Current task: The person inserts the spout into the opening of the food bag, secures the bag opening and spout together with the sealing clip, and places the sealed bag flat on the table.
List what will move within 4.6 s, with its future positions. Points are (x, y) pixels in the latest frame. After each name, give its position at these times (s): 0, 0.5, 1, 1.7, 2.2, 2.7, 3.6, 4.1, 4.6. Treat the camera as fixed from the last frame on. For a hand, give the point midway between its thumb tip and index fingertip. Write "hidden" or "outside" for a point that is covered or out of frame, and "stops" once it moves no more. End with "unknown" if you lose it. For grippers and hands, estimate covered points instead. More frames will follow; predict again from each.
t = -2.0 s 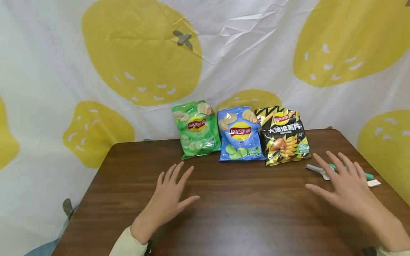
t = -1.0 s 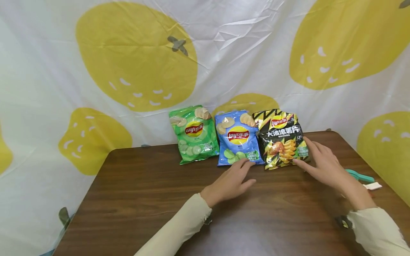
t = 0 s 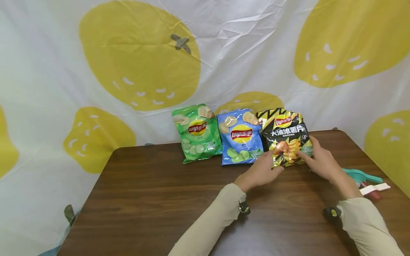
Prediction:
black and yellow chip bag: (284, 138) (288, 143) (291, 144) (285, 137) (267, 145) (253, 171) (236, 196) stops
cream white sealing clip: (375, 188) (375, 188) (375, 188) (375, 188) (375, 188) (375, 188) (375, 188) (375, 188) (360, 205)
left hand: (277, 157) (274, 154) (274, 154) (264, 145) (246, 154) (232, 181) (215, 203) stops
right hand: (301, 142) (308, 153) (311, 156) (309, 151) (289, 163) (277, 189) (260, 213) (301, 194) (353, 187)

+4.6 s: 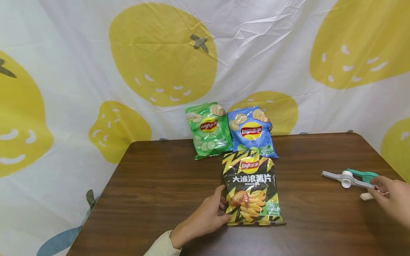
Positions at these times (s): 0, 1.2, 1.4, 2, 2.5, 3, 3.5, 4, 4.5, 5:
cream white sealing clip: (369, 196) (387, 193) (369, 188) (312, 173) (258, 202) (255, 225) (248, 226) (247, 226) (251, 229) (247, 231)
dark red spout: hidden hidden hidden (314, 179) (264, 201) (259, 218) (256, 223) (255, 223) (253, 223) (248, 218)
left hand: (230, 197) (228, 193) (228, 193) (225, 187) (230, 192) (234, 209) (235, 215) (234, 216) (235, 212) (233, 221)
right hand: (361, 181) (370, 194) unknown

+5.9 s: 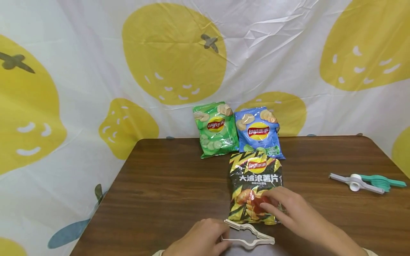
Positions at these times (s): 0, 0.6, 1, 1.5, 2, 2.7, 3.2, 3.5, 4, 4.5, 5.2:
black and yellow chip bag: (256, 186) (256, 186) (257, 187) (256, 178) (250, 171) (250, 169) (251, 169) (254, 171) (259, 174) (257, 176) (256, 179)
dark red spout: (261, 205) (278, 186) (278, 183) (277, 178) (274, 179) (283, 150) (279, 155) (278, 156) (276, 157) (271, 159) (270, 160)
left hand: (230, 237) (230, 192) (232, 172) (232, 163) (226, 160) (224, 160) (226, 147) (246, 143) (255, 152) (252, 152) (256, 151)
right hand: (261, 200) (279, 178) (279, 176) (280, 170) (278, 170) (281, 147) (276, 153) (273, 154) (272, 155) (266, 159) (266, 156)

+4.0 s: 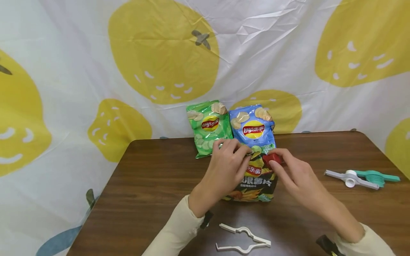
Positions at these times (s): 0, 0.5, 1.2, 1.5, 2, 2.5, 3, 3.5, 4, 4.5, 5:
black and yellow chip bag: (255, 178) (253, 180) (253, 183) (255, 187) (254, 192) (255, 192) (250, 184) (242, 181) stops
cream white sealing clip: (246, 240) (246, 240) (246, 240) (246, 240) (246, 240) (246, 240) (246, 240) (244, 239) (245, 237) (258, 218) (282, 176)
dark red spout: (272, 159) (267, 161) (265, 163) (265, 162) (271, 166) (270, 165) (259, 161) (249, 156) stops
left hand: (250, 154) (248, 154) (252, 153) (258, 158) (266, 164) (266, 163) (258, 160) (249, 155) stops
right hand: (268, 157) (262, 161) (262, 158) (263, 158) (264, 157) (263, 158) (267, 171) (253, 241) (252, 244) (263, 224) (285, 186)

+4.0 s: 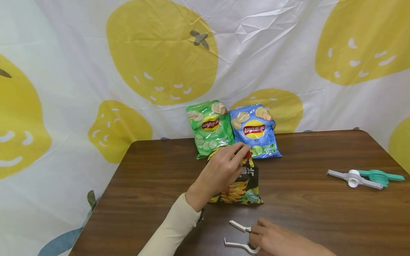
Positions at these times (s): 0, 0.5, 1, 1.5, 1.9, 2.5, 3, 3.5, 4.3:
cream white sealing clip: (245, 238) (258, 219) (282, 176) (258, 170) (259, 170) (260, 166) (255, 166) (257, 165) (249, 163)
dark red spout: (247, 156) (247, 155) (248, 156) (253, 160) (255, 162) (256, 161) (251, 158) (255, 159) (252, 154)
left hand: (247, 155) (246, 154) (247, 155) (251, 158) (253, 159) (254, 159) (250, 155) (252, 157) (235, 152)
right hand: (252, 245) (263, 226) (285, 187) (263, 174) (256, 169) (250, 156) stops

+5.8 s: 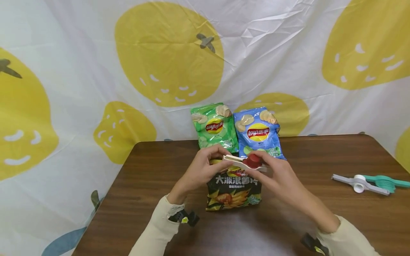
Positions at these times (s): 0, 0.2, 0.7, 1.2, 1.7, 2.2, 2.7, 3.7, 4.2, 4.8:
black and yellow chip bag: (234, 185) (235, 186) (236, 189) (234, 193) (233, 192) (248, 193) (271, 194) (301, 171) (311, 172) (313, 174)
cream white sealing clip: (247, 166) (246, 167) (246, 169) (248, 170) (248, 169) (266, 168) (291, 167) (315, 141) (319, 144) (311, 150)
dark red spout: (253, 160) (253, 162) (253, 164) (252, 164) (249, 162) (266, 161) (291, 159) (315, 136) (318, 141) hidden
left hand: (232, 160) (232, 162) (231, 167) (231, 164) (228, 161) (231, 187) (252, 189) (278, 167) (287, 171) (263, 160)
right hand: (247, 162) (247, 163) (247, 166) (251, 163) (252, 186) (268, 189) (287, 182) (316, 155) (324, 157) (314, 150)

